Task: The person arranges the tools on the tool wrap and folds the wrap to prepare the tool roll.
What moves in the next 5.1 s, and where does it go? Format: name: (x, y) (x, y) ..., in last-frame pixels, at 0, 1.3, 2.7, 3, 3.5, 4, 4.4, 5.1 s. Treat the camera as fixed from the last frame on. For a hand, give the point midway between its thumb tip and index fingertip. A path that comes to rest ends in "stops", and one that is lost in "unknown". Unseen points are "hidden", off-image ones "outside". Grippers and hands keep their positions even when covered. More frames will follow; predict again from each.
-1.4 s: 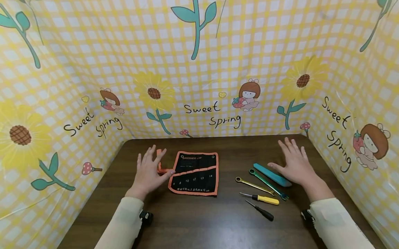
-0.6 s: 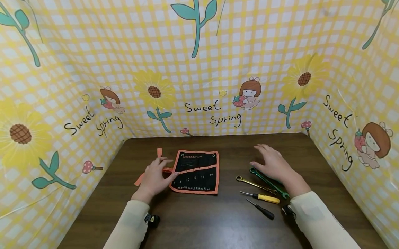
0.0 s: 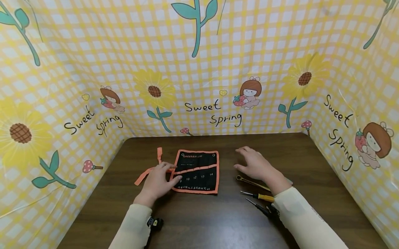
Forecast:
left hand: (173, 171) (176, 184) (178, 178) (179, 176) (181, 174) (185, 182) (185, 182) (182, 178)
right hand: (227, 158) (208, 170) (214, 181) (216, 183) (214, 174) (219, 168) (219, 173) (218, 184)

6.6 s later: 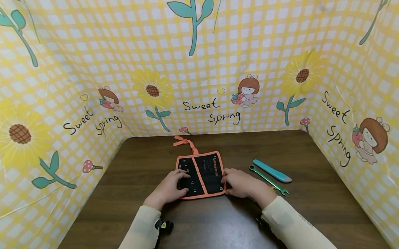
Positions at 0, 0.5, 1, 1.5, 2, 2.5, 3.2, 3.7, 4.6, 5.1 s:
teal utility knife: (272, 171) (272, 171) (272, 171) (272, 171) (272, 171) (272, 171) (272, 171) (272, 171) (264, 169) (250, 171)
left hand: (183, 182) (183, 181) (191, 184) (197, 190) (199, 190) (199, 190) (198, 191) (198, 191) (201, 193) (201, 192)
right hand: (216, 188) (217, 186) (227, 177) (243, 169) (259, 165) (268, 167) (267, 172) (267, 174) (260, 170) (248, 172)

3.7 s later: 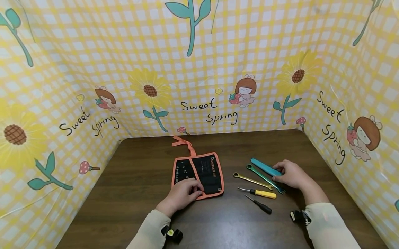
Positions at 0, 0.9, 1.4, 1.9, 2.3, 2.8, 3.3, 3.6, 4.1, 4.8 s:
teal utility knife: (269, 169) (261, 167) (248, 170) (238, 178) (234, 184) (231, 189) (229, 193) (227, 193) (224, 194) (223, 194)
right hand: (264, 173) (258, 169) (246, 171) (238, 178) (234, 183) (231, 187) (230, 190) (229, 190) (226, 191) (233, 189)

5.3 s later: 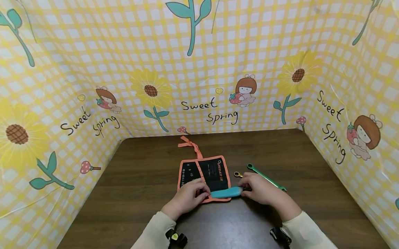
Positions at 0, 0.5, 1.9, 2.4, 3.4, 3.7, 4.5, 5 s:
teal utility knife: (223, 193) (221, 194) (215, 195) stops
right hand: (232, 189) (229, 191) (220, 192) (218, 194) (214, 194) stops

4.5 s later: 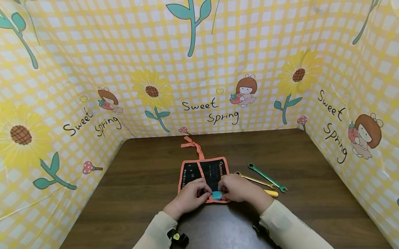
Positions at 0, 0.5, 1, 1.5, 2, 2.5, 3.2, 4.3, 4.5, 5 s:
right hand: (215, 195) (214, 195) (222, 188) (235, 182) (247, 176) (254, 175) (263, 179) (269, 181) stops

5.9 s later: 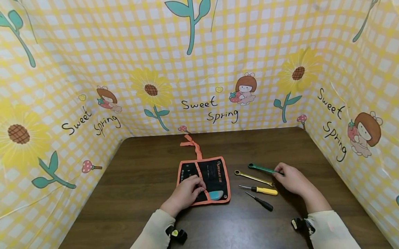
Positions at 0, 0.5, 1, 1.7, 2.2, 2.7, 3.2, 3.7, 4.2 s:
green combination wrench: (267, 170) (262, 169) (256, 169) (247, 170) (239, 174) (233, 176) (227, 178) (224, 181) (220, 183)
right hand: (266, 173) (261, 170) (256, 171) (247, 171) (239, 175) (234, 176) (228, 177) (224, 180) (220, 182)

